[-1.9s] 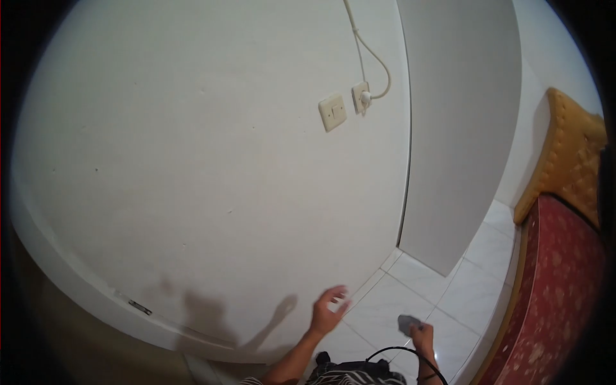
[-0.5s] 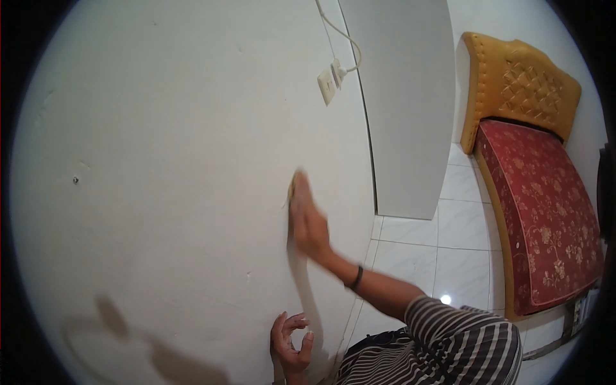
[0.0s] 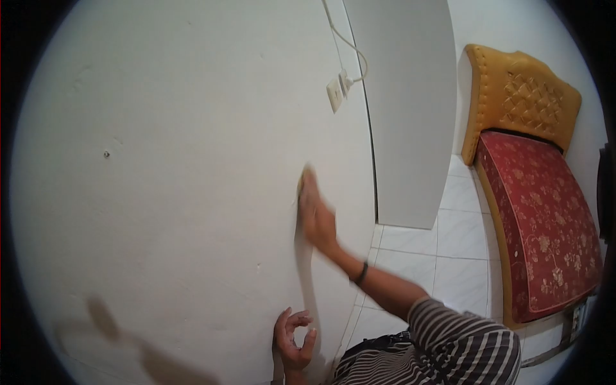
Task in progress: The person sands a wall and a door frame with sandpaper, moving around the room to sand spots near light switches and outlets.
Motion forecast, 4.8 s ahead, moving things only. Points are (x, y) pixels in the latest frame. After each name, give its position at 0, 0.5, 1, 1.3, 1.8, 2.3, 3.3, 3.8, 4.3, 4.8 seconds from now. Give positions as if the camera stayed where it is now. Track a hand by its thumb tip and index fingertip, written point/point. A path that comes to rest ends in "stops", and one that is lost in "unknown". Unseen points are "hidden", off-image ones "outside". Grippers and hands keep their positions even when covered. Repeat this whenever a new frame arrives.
folded yellow and gray sandpaper: (304, 183) (307, 151) (319, 124) (307, 186) (306, 171) (293, 162) (219, 321) (199, 300) (201, 279) (197, 305)
left hand: (312, 331)/(287, 308) (316, 323)/(289, 300) (329, 267)/(312, 246) (325, 245)/(323, 231) (321, 237)/(322, 227) (310, 260)/(306, 249) (252, 371)/(245, 370) (249, 372)/(246, 371) stops
right hand: (303, 202)/(306, 176) (307, 174)/(309, 148) (318, 144)/(319, 120) (316, 197)/(308, 170) (316, 182)/(305, 158) (305, 176)/(293, 149) (233, 329)/(204, 322) (217, 317)/(182, 309) (211, 305)/(182, 294) (218, 315)/(183, 309)

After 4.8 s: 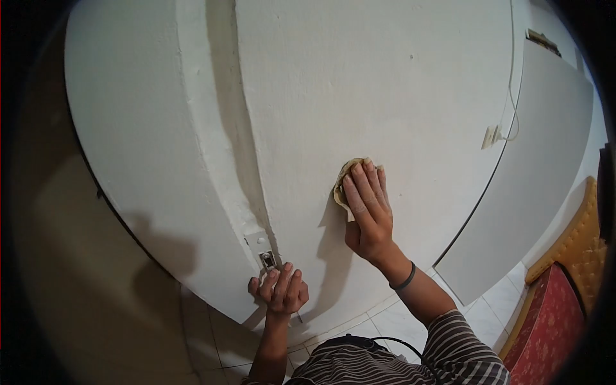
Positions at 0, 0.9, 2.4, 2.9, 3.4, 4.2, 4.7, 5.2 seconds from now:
folded yellow and gray sandpaper: (348, 186) (293, 234) (270, 269) (272, 277) (344, 271) (426, 191) (454, 176) (458, 179)
left hand: (294, 278)/(297, 275) (251, 278)/(199, 267) unknown
right hand: (349, 207)/(342, 179) (300, 245)/(279, 236) (268, 280)/(258, 262) (270, 293)/(263, 274) (331, 285)/(340, 267) (410, 202)/(425, 186) (442, 181)/(452, 171) (448, 184)/(455, 174)

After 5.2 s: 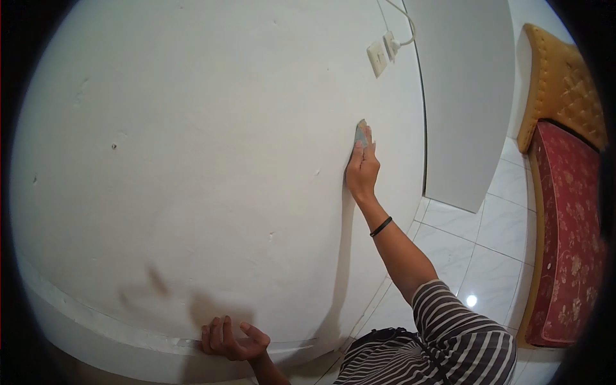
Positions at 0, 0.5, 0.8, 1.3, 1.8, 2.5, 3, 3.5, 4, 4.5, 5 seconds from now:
folded yellow and gray sandpaper: (361, 134) (363, 116) (294, 130) (358, 174) (377, 178) (390, 94) (392, 93) (392, 116) (388, 129) (332, 92) (177, 17)
left hand: (238, 325)/(226, 318) (237, 320)/(217, 319) (264, 279)/(235, 278) (327, 202)/(309, 188) (368, 146)/(362, 132) (374, 134)/(369, 120) (373, 135)/(368, 122) (353, 156)/(337, 137) (322, 156)/(293, 150) (321, 184)/(298, 162) (265, 258)/(239, 237)
right hand: (351, 149)/(355, 130) (355, 135)/(358, 114) (313, 152)/(303, 122) (357, 192)/(361, 169) (384, 196)/(379, 177) (395, 100)/(390, 71) (394, 100)/(382, 73) (388, 127)/(387, 105) (394, 132)/(389, 118) (345, 113)/(336, 81) (172, 64)/(164, 10)

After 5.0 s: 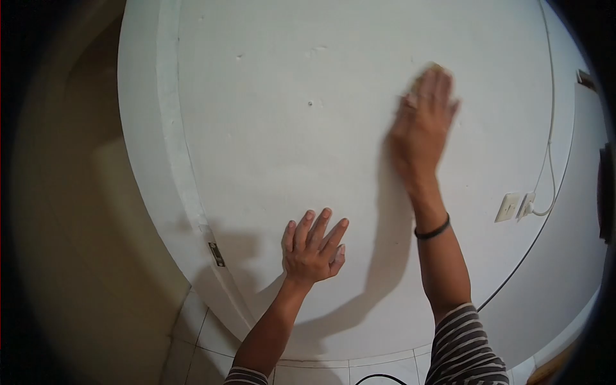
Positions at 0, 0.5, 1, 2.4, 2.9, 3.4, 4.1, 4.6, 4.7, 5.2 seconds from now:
folded yellow and gray sandpaper: (426, 85) (339, 38) (221, 88) (489, 69) (517, 96) (516, 86) (513, 69) (515, 81) (541, 59) (524, 39)
left hand: (339, 245)/(343, 220) (337, 246)/(341, 224) (335, 249)/(342, 224) (336, 245)/(340, 221) (398, 155)/(399, 116) (431, 132)/(434, 93) (450, 137)/(450, 99) (452, 140)/(454, 102) (450, 141)/(453, 101) (413, 150)/(419, 111)
right hand: (405, 106)/(423, 73) (350, 67)/(331, 37) (258, 98)/(226, 87) (482, 98)/(482, 70) (506, 101)/(511, 85) (529, 61)/(531, 48) (525, 81)/(517, 63) (527, 92)/(520, 77) (539, 70)/(535, 56) (528, 40)/(523, 30)

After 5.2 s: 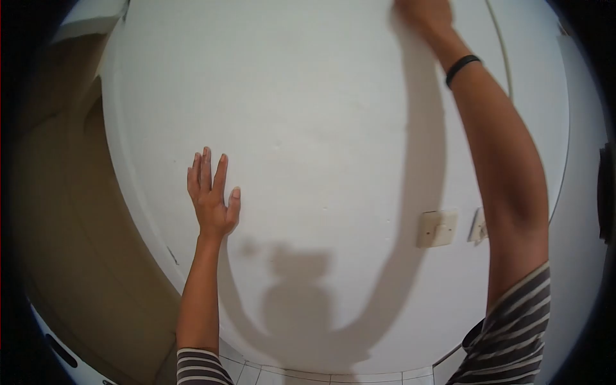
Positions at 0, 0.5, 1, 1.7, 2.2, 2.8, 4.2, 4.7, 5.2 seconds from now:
folded yellow and gray sandpaper: outside outside outside outside (454, 51) (503, 31) (517, 37) (458, 75) (270, 267)
left hand: (236, 187)/(228, 155) (215, 186)/(206, 157) (212, 191)/(202, 162) (211, 191)/(200, 162) (204, 188)/(191, 158) (222, 171)/(177, 126) (245, 182)/(227, 113) (258, 186)/(236, 114) (220, 187)/(225, 129)
right hand: outside outside (224, 8)/outside (252, 33)/(243, 14) (439, 81)/(443, 49) (499, 76)/(494, 41) (515, 60)/(518, 31) (471, 119)/(472, 73) (314, 261)/(271, 235)

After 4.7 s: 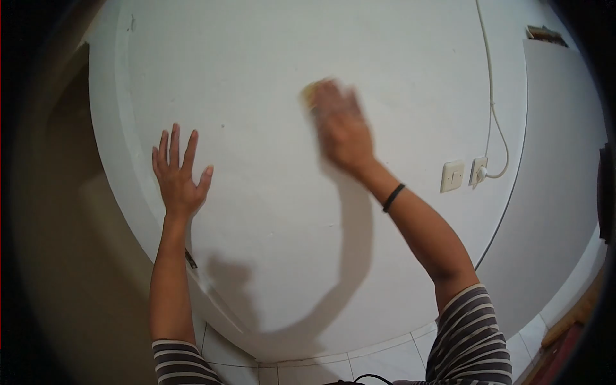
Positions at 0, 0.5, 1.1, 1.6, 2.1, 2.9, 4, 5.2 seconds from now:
folded yellow and gray sandpaper: (316, 98) (212, 213) (261, 210) (258, 158) (289, 92) (254, 186) (317, 130) (375, 143)
left hand: (206, 166)/(196, 132) (189, 167)/(192, 139) (185, 167)/(192, 138) (184, 166)/(191, 137) (184, 167)/(191, 139) (184, 166)/(190, 137) (185, 167)/(190, 137) (228, 158)/(200, 130)
right hand: (329, 124)/(324, 96) (237, 210)/(213, 193) (287, 207)/(268, 190) (285, 177)/(269, 155) (295, 129)/(284, 104) (284, 205)/(268, 184) (324, 163)/(319, 137) (374, 171)/(378, 151)

